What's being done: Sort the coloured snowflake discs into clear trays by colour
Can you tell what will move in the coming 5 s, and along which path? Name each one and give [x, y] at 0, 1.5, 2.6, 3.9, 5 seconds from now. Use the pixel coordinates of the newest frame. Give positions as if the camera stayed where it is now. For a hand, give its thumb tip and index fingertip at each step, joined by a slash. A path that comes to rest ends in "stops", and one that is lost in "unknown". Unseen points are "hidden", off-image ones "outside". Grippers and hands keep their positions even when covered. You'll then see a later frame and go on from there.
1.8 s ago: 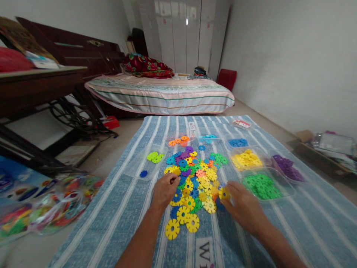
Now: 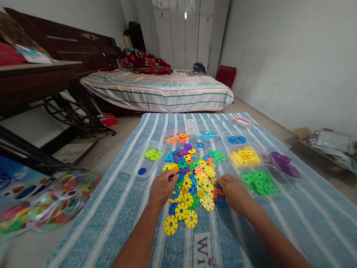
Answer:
right hand: [225, 187]/[219, 186] [221, 207]/[221, 202] [217, 197]/[218, 197] [202, 176]/[201, 177] [187, 181]/[186, 183]

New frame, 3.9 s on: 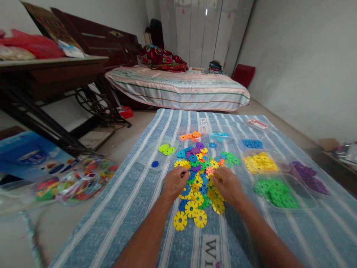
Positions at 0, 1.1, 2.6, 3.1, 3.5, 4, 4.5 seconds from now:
yellow snowflake disc: hidden hidden [210, 178] [215, 163] hidden hidden hidden
left hand: [188, 173]/[188, 177] [192, 175]/[193, 170] [185, 173]/[185, 174] stops
right hand: [214, 175]/[212, 177] [198, 178]/[197, 180] [204, 177]/[206, 179] [212, 161]/[212, 160] [192, 180]/[192, 174] [218, 176]/[219, 179] [230, 188]/[229, 185]

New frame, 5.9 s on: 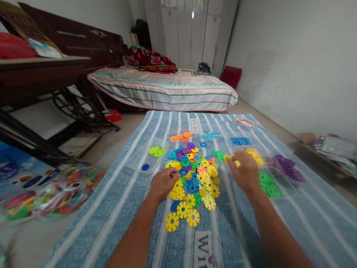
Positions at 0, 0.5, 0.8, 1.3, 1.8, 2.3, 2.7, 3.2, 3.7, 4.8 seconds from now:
large yellow snowflake disc: [183, 209] [183, 209] [183, 212] [216, 192] [211, 188] hidden hidden hidden hidden hidden
blue snowflake disc: [175, 206] [175, 206] [175, 206] [175, 206] [175, 206] [176, 210] [184, 205] [238, 143] hidden hidden
large yellow snowflake disc: [172, 221] [172, 221] [172, 221] [172, 221] [172, 221] [172, 221] [172, 221] [172, 221] [168, 230] [239, 161]
right hand: [230, 160]/[231, 163] [194, 200]/[194, 194] [185, 214]/[184, 206] [209, 191]/[211, 195] [206, 187]/[204, 184] [178, 216]/[176, 204] [186, 207]/[188, 209] [231, 143]/[232, 144] [164, 241]/[168, 217] [234, 161]/[235, 159]

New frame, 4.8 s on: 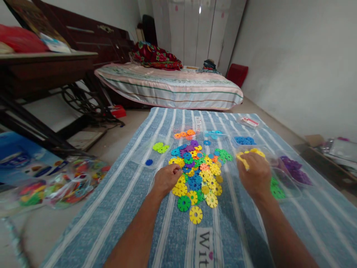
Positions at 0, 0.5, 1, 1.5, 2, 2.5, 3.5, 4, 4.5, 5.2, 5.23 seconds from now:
large green snowflake disc: [184, 203] [182, 204] [194, 203] hidden hidden hidden hidden hidden hidden hidden hidden
large yellow snowflake disc: [192, 197] [192, 197] [192, 197] [192, 197] [193, 197] [192, 196] [228, 178] [213, 182] hidden hidden hidden
right hand: [238, 160]/[239, 158] [182, 210]/[184, 198] [194, 203]/[194, 205] [242, 179]/[244, 175] [194, 203]/[191, 194] [192, 201]/[190, 193] [231, 172]/[232, 175] [212, 179]/[209, 179] [185, 204]/[186, 201] [180, 211]/[179, 208] [182, 208]/[181, 207]

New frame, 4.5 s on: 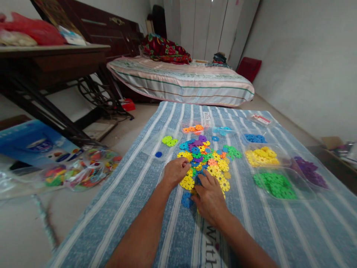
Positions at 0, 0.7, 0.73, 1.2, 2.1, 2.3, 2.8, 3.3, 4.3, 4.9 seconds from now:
blue snowflake disc: [187, 199] [188, 200] [189, 198] [262, 136] hidden hidden hidden hidden hidden hidden
large yellow snowflake disc: [203, 207] [203, 207] [203, 207] [203, 207] [201, 207] [202, 206] [252, 158] hidden hidden hidden
right hand: [193, 196]/[193, 192] [188, 201]/[187, 198] [190, 199]/[189, 197] [253, 136]/[253, 135] [200, 212]/[199, 202] [201, 214]/[199, 201] [247, 160]/[246, 163] [204, 191]/[205, 184] [236, 180]/[236, 182] [206, 195]/[207, 191]

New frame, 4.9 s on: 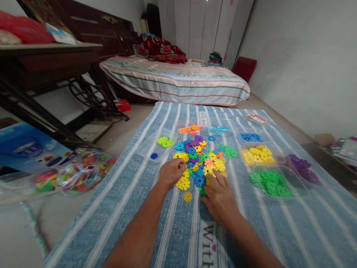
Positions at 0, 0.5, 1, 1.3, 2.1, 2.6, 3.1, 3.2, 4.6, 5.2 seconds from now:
small dark yellow snowflake disc: [188, 197] [188, 197] [188, 197] [188, 197] [188, 197] [192, 198] [261, 149] hidden hidden hidden
right hand: [203, 196]/[204, 192] [201, 195]/[202, 195] [201, 201]/[202, 193] [202, 194]/[201, 195] [192, 197]/[194, 192] [196, 197]/[194, 198] [253, 149]/[255, 151] [235, 167]/[235, 169] [224, 186]/[225, 180] [222, 191]/[219, 192]

